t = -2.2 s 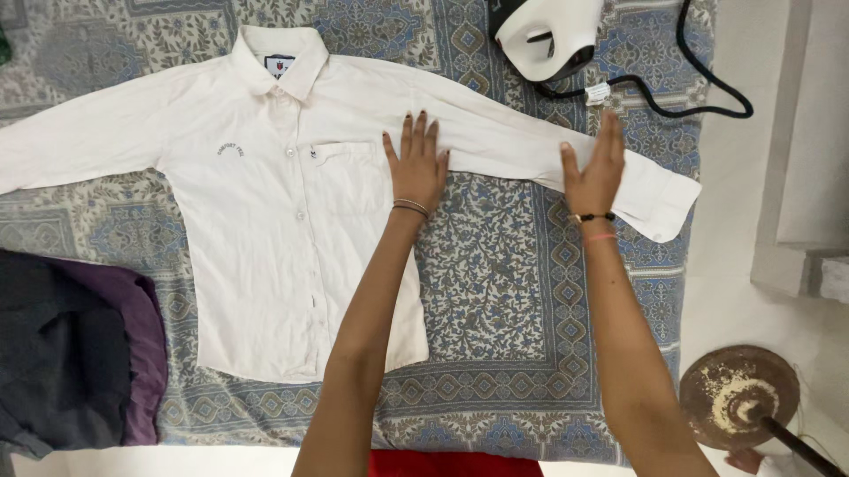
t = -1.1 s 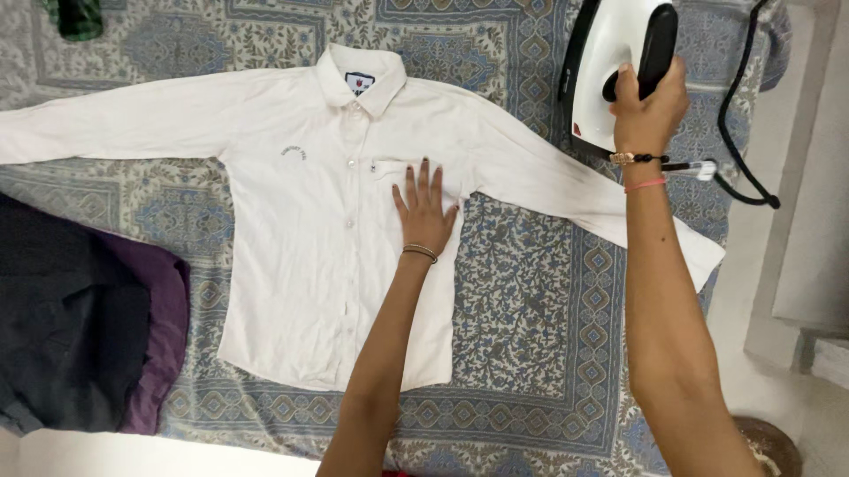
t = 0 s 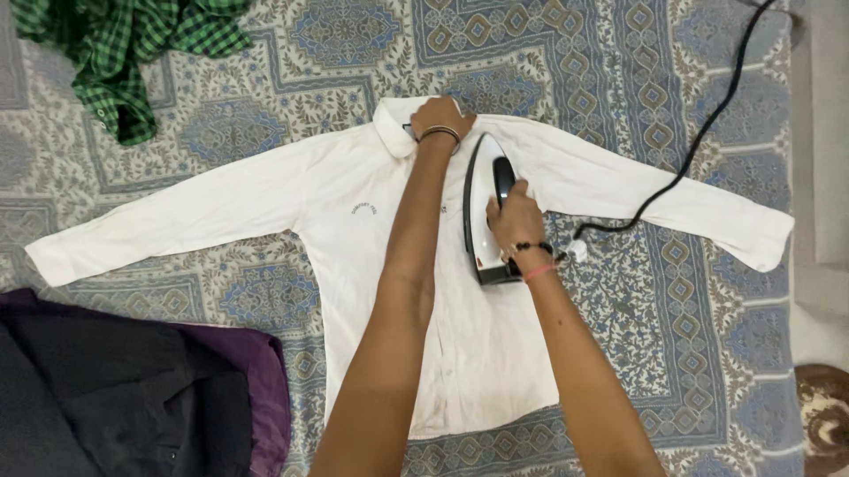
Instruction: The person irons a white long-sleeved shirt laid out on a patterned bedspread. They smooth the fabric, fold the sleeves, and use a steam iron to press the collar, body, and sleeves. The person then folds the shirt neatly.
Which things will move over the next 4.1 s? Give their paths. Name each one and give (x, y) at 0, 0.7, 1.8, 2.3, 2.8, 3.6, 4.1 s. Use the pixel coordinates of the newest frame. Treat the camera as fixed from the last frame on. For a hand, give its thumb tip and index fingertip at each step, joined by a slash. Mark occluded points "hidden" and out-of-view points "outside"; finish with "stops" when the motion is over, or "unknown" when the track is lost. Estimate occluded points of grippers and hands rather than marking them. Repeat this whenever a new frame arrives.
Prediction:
white and black iron: (492, 209) (485, 203) (487, 180) (497, 196) (502, 191) (503, 222) (513, 210)
left hand: (471, 117)/(451, 115) (463, 120)/(455, 125) (470, 117)/(484, 109) (508, 114)/(511, 105) (506, 105)/(507, 108) (470, 197)/(476, 165) (475, 302)/(468, 266)
right hand: (492, 197)/(520, 191) (483, 195)/(508, 190) (484, 173)/(511, 170) (496, 194)/(522, 196) (497, 186)/(525, 189) (502, 210)/(528, 208) (508, 199)/(535, 193)

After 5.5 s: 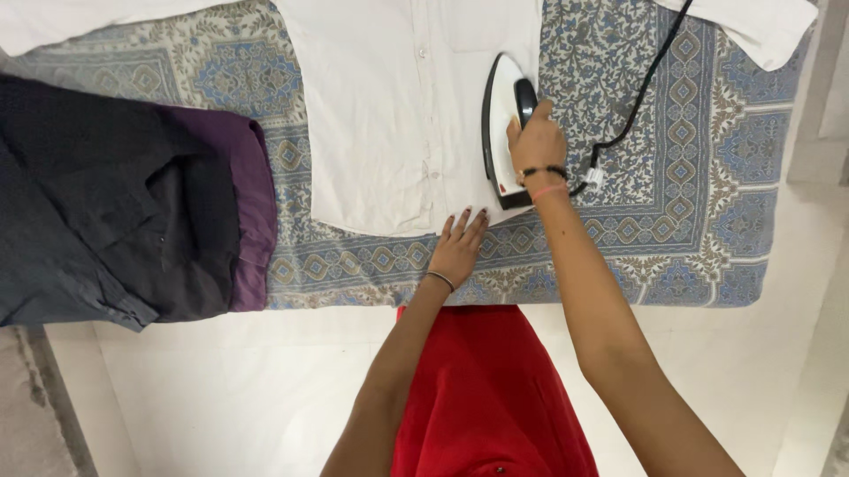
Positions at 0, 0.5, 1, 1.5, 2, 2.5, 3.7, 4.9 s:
white and black iron: (513, 130) (508, 147) (481, 169) (497, 150) (553, 128) (549, 91) outside outside
left hand: (477, 244)/(485, 217) (446, 226)/(437, 209) (447, 222)/(443, 213) (447, 217)/(445, 195) (500, 213)/(502, 154) (475, 142)/(483, 84) (457, 3)/outside outside
right hand: (513, 124)/(544, 110) (507, 142)/(534, 131) (478, 163)/(504, 155) (497, 142)/(525, 133) (552, 120)/(584, 113) (550, 81)/(582, 72) outside outside

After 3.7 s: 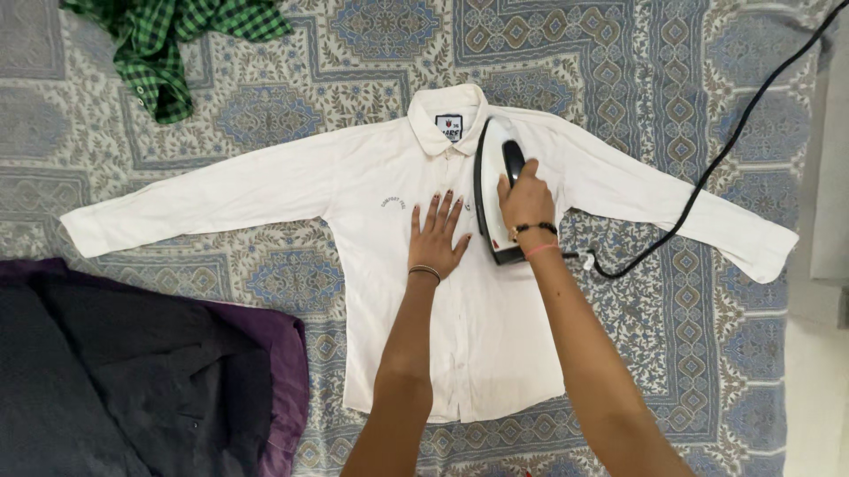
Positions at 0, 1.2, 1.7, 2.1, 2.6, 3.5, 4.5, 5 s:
white and black iron: (504, 188) (455, 217) (422, 208) (409, 196) (391, 193) (372, 196) (418, 322) (413, 350)
left hand: (468, 235)/(459, 198) (406, 100)/(411, 94) (379, 134)/(364, 115) (374, 125)/(360, 110) (361, 129)/(345, 119) (355, 229)/(340, 226) (385, 325)/(375, 331) (379, 383)/(370, 391)
right hand: (503, 178)/(530, 173) (451, 215)/(474, 205) (413, 203)/(437, 196) (402, 192)/(425, 187) (384, 190)/(409, 180) (366, 194)/(389, 175) (411, 314)/(434, 296) (406, 351)/(429, 330)

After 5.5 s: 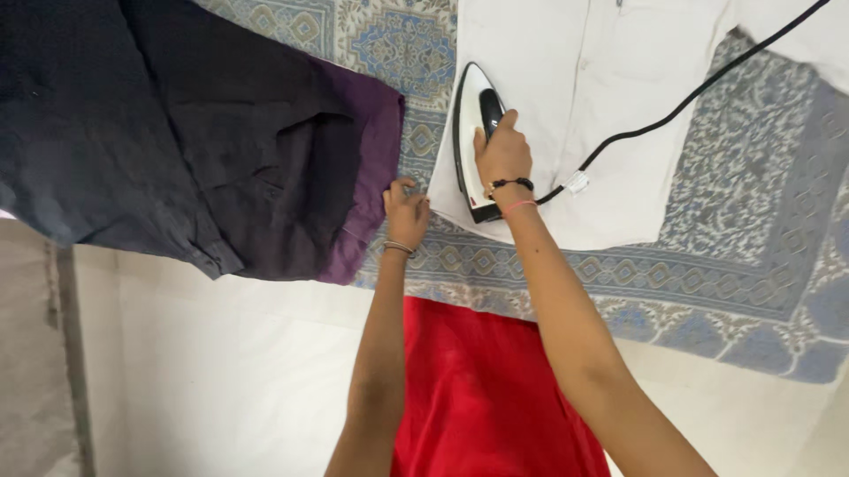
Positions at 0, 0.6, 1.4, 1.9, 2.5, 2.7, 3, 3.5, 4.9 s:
white and black iron: (484, 139) (527, 133) (534, 176) (529, 231) (611, 172) (606, 196) (638, 162) (659, 76) outside
left hand: (425, 205)/(426, 202) (427, 202)/(421, 187) (489, 180)/(490, 144) (487, 179)/(488, 143) (517, 253)/(532, 235) (553, 218)/(566, 197) (546, 198)/(557, 167) (609, 51)/(619, 11) (618, 34)/outside
right hand: (478, 135)/(505, 129) (524, 124)/(552, 125) (533, 171)/(565, 169) (533, 226)/(556, 227) (618, 165)/(646, 172) (612, 188)/(641, 193) (643, 155)/(673, 159) (667, 66)/(697, 67) outside

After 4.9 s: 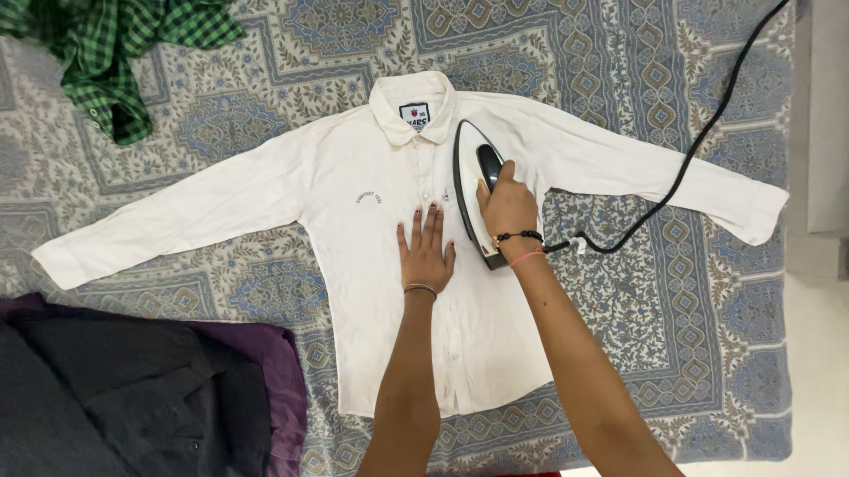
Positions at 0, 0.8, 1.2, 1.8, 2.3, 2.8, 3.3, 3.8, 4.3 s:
white and black iron: (483, 191) (516, 179) (508, 231) (507, 305) (503, 409) (478, 417) (446, 426) (404, 430) (385, 425)
left hand: (450, 242)/(437, 208) (450, 243)/(439, 210) (448, 245)/(435, 213) (462, 357)/(457, 327) (447, 442)/(434, 406) (363, 437)/(356, 417) (343, 403)/(336, 405) (332, 411)/(333, 410) (330, 415)/(332, 412)
right hand: (480, 179)/(508, 165) (514, 172)/(544, 167) (506, 220)/(534, 216) (505, 301)/(531, 296) (507, 427)/(507, 403) (471, 433)/(486, 417) (439, 443)/(457, 426) (394, 446)/(412, 428) (375, 442)/(394, 424)

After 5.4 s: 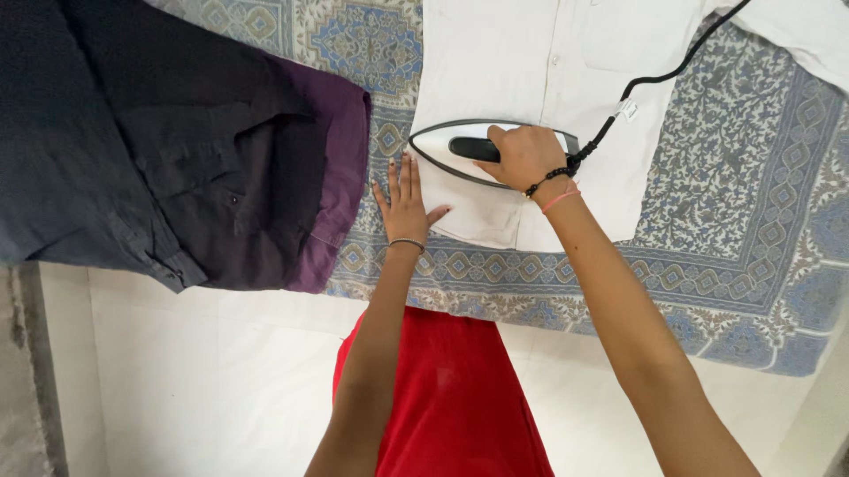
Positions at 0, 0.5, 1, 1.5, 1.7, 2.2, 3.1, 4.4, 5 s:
white and black iron: (491, 151) (495, 135) (610, 158) (616, 118) (626, 86) (560, 1) outside outside outside
left hand: (452, 210)/(410, 160) (455, 211)/(413, 160) (556, 195)/(560, 155) (562, 144)/(561, 99) (565, 141)/(561, 86) (464, 50)/(445, 3) (422, 18)/outside outside outside
right hand: (475, 165)/(499, 150) (485, 141)/(517, 132) (616, 159)/(641, 157) (623, 119)/(651, 110) (633, 84)/(662, 74) outside outside outside outside

